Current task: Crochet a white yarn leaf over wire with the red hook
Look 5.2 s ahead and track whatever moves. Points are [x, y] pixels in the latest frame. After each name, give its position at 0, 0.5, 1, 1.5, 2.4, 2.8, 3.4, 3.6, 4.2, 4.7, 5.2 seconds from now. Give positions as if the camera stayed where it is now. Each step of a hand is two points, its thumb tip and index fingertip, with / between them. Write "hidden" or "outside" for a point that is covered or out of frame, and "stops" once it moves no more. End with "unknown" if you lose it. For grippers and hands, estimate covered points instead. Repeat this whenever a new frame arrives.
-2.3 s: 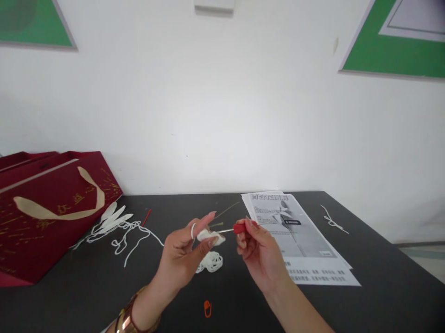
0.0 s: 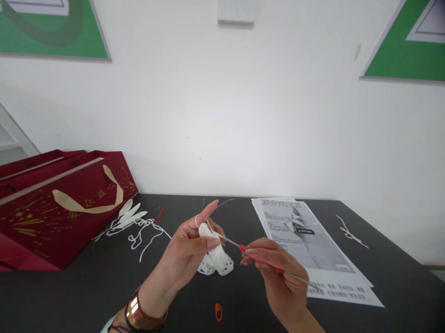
red-handled crochet hook: [263, 260] [267, 258] [273, 259] [270, 252] [263, 265] [256, 251] [257, 253] [244, 261] [262, 268] [266, 254] [273, 254]
white crocheted leaf on wire: [212, 242] [210, 256] [210, 267] [213, 269] [217, 241] [218, 239] [222, 239] [221, 239] [212, 241] [208, 247] [210, 255]
left hand: [217, 240]/[217, 204] [214, 258]/[225, 217] [213, 270]/[231, 228] [217, 276]/[232, 232] [223, 241]/[213, 203] [223, 241]/[208, 204] [227, 238]/[212, 206] [227, 236]/[213, 205] [217, 240]/[216, 202] [211, 249]/[220, 210] [213, 257]/[225, 216]
right hand: [255, 261]/[249, 255] [269, 259]/[260, 256] [276, 261]/[266, 261] [274, 248]/[267, 249] [255, 265]/[251, 252] [255, 245]/[249, 240] [254, 253]/[250, 241] [247, 276]/[238, 258] [257, 269]/[252, 261] [269, 256]/[261, 251] [276, 255]/[268, 252]

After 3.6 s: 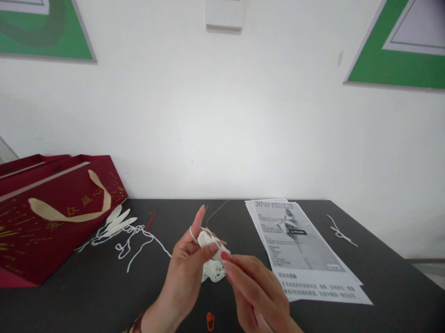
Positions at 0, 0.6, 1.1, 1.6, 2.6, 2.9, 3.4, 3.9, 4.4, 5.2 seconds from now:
red-handled crochet hook: [233, 267] [251, 274] [255, 259] [261, 259] [245, 242] [243, 244] [242, 262] [251, 258] [254, 262] [244, 239]
white crocheted leaf on wire: [211, 244] [201, 248] [196, 255] [197, 262] [204, 243] [207, 240] [206, 244] [198, 249] [194, 256] [205, 251]
left hand: [217, 242]/[204, 209] [205, 246]/[205, 207] [198, 257]/[209, 215] [200, 265]/[214, 221] [214, 238]/[219, 218] [215, 235]/[208, 206] [209, 237]/[211, 207] [203, 246]/[209, 209] [200, 253]/[212, 217] [215, 253]/[215, 220]
right hand: [236, 282]/[225, 265] [246, 274]/[239, 268] [257, 261]/[250, 256] [264, 259]/[256, 257] [245, 239]/[238, 235] [242, 242]/[236, 236] [239, 263]/[232, 255] [251, 259]/[244, 254] [254, 264]/[246, 262] [249, 233]/[244, 233]

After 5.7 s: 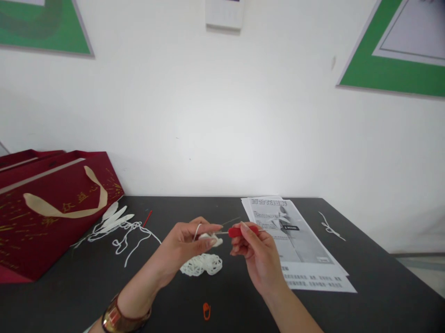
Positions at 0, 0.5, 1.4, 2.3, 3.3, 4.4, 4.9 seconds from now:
red-handled crochet hook: [241, 231] [240, 230] [241, 245] [241, 238] [257, 260] [249, 234] [246, 234]
white crocheted leaf on wire: [210, 240] [214, 244] [211, 243] [211, 260] [209, 259] [214, 245] [216, 254]
left hand: [217, 241]/[223, 228] [218, 239]/[215, 208] [211, 236]/[214, 210] [211, 250]/[217, 214] [219, 252]/[218, 219] [216, 238]/[204, 208] [219, 245]/[210, 212]
right hand: [242, 223]/[236, 228] [243, 223]/[237, 226] [237, 245]/[234, 240] [247, 232]/[240, 236] [252, 262]/[241, 259] [251, 225]/[244, 231] [249, 225]/[244, 228]

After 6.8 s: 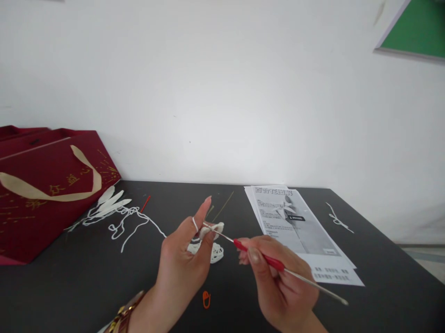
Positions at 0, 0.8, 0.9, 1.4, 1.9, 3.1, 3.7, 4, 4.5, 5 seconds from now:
red-handled crochet hook: [259, 255] [238, 259] [243, 255] [230, 256] [252, 260] [248, 222] [249, 227] [248, 227] [232, 256] [257, 244]
white crocheted leaf on wire: [211, 230] [211, 220] [211, 222] [214, 221] [212, 219] [220, 233] [219, 225] [215, 226] [215, 225] [205, 240]
left hand: [213, 229]/[206, 199] [211, 224]/[198, 195] [213, 224]/[194, 192] [211, 221]/[195, 188] [211, 223]/[208, 190] [217, 235]/[224, 213] [218, 227]/[223, 204] [218, 225]/[221, 203] [214, 220]/[209, 196] [205, 234]/[212, 200]
right hand: [250, 254]/[240, 246] [236, 264]/[227, 252] [240, 257]/[232, 244] [232, 274]/[215, 258] [245, 258]/[233, 250] [253, 214]/[247, 216] [250, 220]/[242, 222] [248, 221]/[240, 221] [231, 270]/[217, 254] [253, 245]/[246, 239]

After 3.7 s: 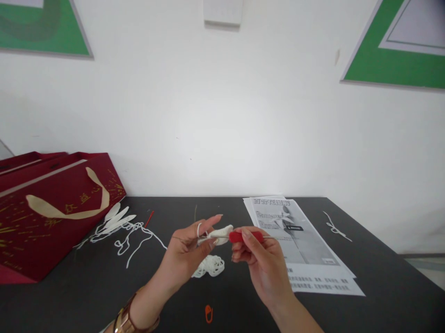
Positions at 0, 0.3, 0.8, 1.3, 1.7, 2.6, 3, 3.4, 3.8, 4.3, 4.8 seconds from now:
red-handled crochet hook: [243, 237] [243, 236] [229, 263] [250, 250] [252, 253] [261, 260] [258, 252] [259, 251] [252, 255] [236, 268] [242, 245]
white crocheted leaf on wire: [218, 236] [214, 237] [214, 236] [205, 249] [199, 261] [197, 284] [198, 283] [207, 256] [207, 254] [205, 243] [204, 243]
left hand: [217, 237]/[221, 216] [217, 235]/[219, 215] [213, 231]/[209, 209] [205, 244]/[211, 213] [198, 256]/[217, 226] [195, 283]/[224, 247] [198, 285]/[223, 246] [219, 256]/[224, 228] [217, 249]/[215, 215] [211, 238]/[204, 203] [211, 240]/[197, 208]
right hand: [244, 230]/[238, 232] [243, 231]/[237, 231] [229, 277]/[216, 260] [247, 252]/[240, 246] [253, 255]/[246, 252] [264, 267]/[256, 267] [262, 253]/[255, 253] [258, 253]/[252, 252] [251, 256]/[244, 251] [237, 278]/[227, 267] [241, 241]/[237, 237]

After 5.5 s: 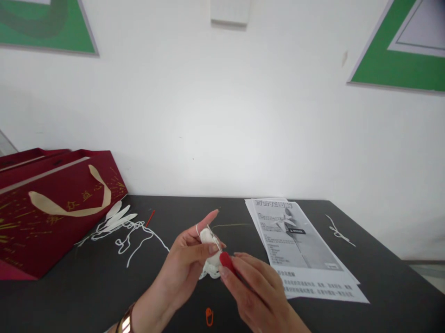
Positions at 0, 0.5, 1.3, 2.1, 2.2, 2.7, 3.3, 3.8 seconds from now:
red-handled crochet hook: [234, 270] [249, 274] [259, 268] [263, 268] [263, 267] [266, 257] [249, 238] [251, 239]
white crocheted leaf on wire: [211, 246] [207, 249] [197, 251] [196, 256] [196, 257] [200, 262] [214, 250] [211, 248]
left hand: [220, 244]/[217, 212] [214, 249]/[216, 212] [204, 253]/[212, 215] [201, 256]/[216, 218] [201, 258]/[216, 219] [206, 266]/[219, 225] [222, 249]/[228, 230] [220, 243]/[224, 222]
right hand: [236, 285]/[222, 270] [245, 274]/[235, 267] [259, 268]/[253, 261] [261, 270]/[254, 269] [262, 270]/[254, 267] [268, 256]/[263, 251] [253, 232]/[249, 231] [253, 233]/[248, 234]

